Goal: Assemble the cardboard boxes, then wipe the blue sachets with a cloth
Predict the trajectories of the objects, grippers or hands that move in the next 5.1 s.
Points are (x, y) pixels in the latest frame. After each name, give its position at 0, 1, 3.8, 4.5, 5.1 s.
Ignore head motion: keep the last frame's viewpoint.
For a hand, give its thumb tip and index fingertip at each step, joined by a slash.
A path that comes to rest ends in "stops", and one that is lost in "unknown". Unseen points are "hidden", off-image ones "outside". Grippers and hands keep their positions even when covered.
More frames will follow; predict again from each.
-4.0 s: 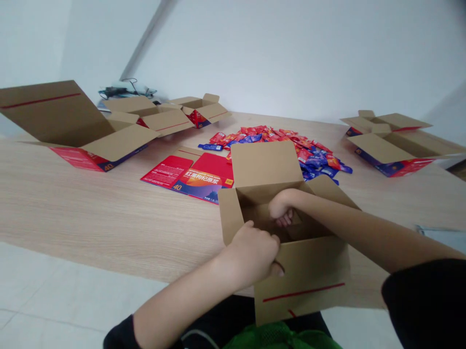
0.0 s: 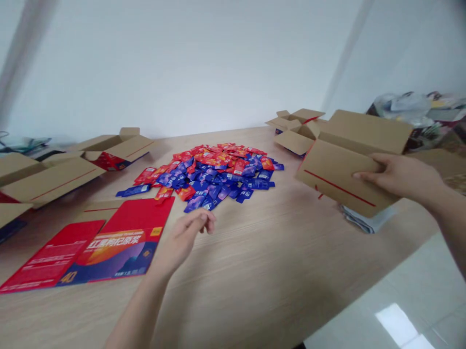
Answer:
red and blue cardboard box: (355, 167) (328, 143) (327, 158) stops
red and blue cardboard box: (95, 244) (95, 244) (205, 250) (206, 247) (218, 267)
left hand: (208, 214)/(213, 225) (250, 228)/(249, 243) (105, 235)/(115, 231) (144, 274)/(144, 295) (162, 264)/(156, 283)
right hand: (352, 173)/(362, 167) (313, 150)/(321, 148) (263, 249)/(251, 233) (221, 237)/(214, 242) outside/(236, 313)

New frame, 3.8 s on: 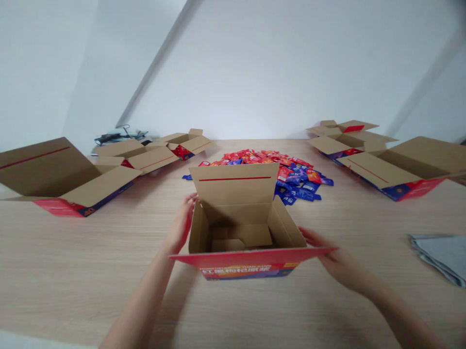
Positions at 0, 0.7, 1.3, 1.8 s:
red and blue cardboard box: (244, 238) (245, 235) (256, 254) (255, 253)
left hand: (194, 196)/(197, 195) (211, 231)/(209, 246) (222, 229)/(217, 242) (239, 204)/(240, 198)
right hand: (309, 248)/(296, 231) (270, 224)/(262, 228) outside/(281, 289) (303, 310)/(300, 314)

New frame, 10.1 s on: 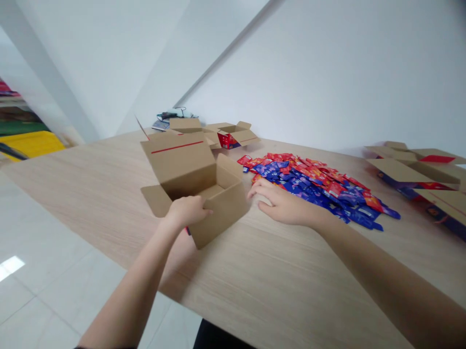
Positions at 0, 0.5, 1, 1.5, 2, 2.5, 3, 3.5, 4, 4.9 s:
red and blue cardboard box: (195, 192) (168, 172) (164, 161) (182, 160) stops
gray cloth: outside outside outside outside (438, 289) (349, 256) (276, 228) (296, 236) (295, 257) (282, 281)
left hand: (211, 212)/(202, 210) (183, 188)/(175, 188) (177, 178)/(168, 178) (243, 182)/(241, 184) (265, 202)/(262, 205) (283, 219)/(285, 225) (278, 219)/(283, 228) (271, 220)/(276, 223) (265, 246)/(288, 233) (276, 261)/(275, 243)
right hand: (260, 202)/(249, 202) (255, 209)/(245, 211) (313, 210)/(307, 208) (401, 223)/(409, 218) unknown

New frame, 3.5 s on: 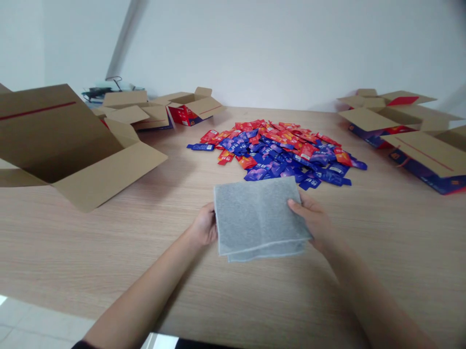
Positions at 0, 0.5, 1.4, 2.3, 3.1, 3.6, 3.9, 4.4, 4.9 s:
gray cloth: (260, 219) (264, 238) (253, 264) (245, 277) (319, 276) (326, 276) (341, 252) (364, 250) (336, 231)
blue sachet: hidden hidden (250, 174) (309, 201) hidden hidden (279, 241) (291, 256) (275, 241)
left hand: (232, 206)/(240, 208) (233, 234)/(256, 214) (246, 246)/(245, 226) (219, 243)/(219, 246) (312, 265)/(308, 239) (286, 245)/(285, 232) (322, 300)/(348, 256) (272, 252)/(286, 239) (263, 266)/(263, 245)
right hand: (283, 203)/(277, 196) (277, 218)/(272, 208) (245, 180)/(249, 172) (323, 223)/(307, 205) (382, 297)/(306, 237) (343, 269)/(323, 249) (337, 259)/(307, 231) (351, 243)/(345, 216) (323, 226)/(324, 206)

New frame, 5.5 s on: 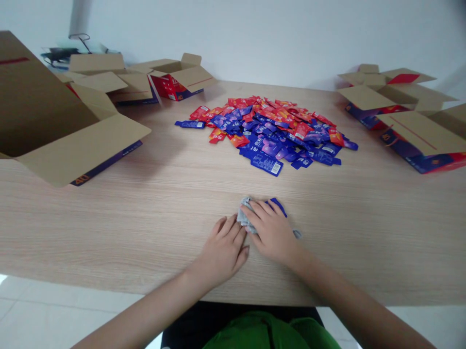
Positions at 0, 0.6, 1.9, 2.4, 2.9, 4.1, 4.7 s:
gray cloth: (251, 215) (268, 207) (334, 237) (344, 255) (325, 238) (311, 217) (313, 214)
blue sachet: (275, 207) (254, 221) (272, 219) (272, 219) (272, 219) (268, 217) (268, 222)
left hand: (247, 249)/(247, 230) (247, 246)/(250, 223) (323, 254)/(322, 232) (333, 236)/(322, 227) (314, 227)/(316, 225) (256, 245)/(262, 226) (250, 252)/(258, 233)
right hand: (249, 227)/(240, 209) (263, 216)/(258, 200) (336, 227)/(320, 222) (361, 234)/(334, 224) (353, 231)/(328, 216) (299, 227)/(302, 208) (303, 212)/(308, 204)

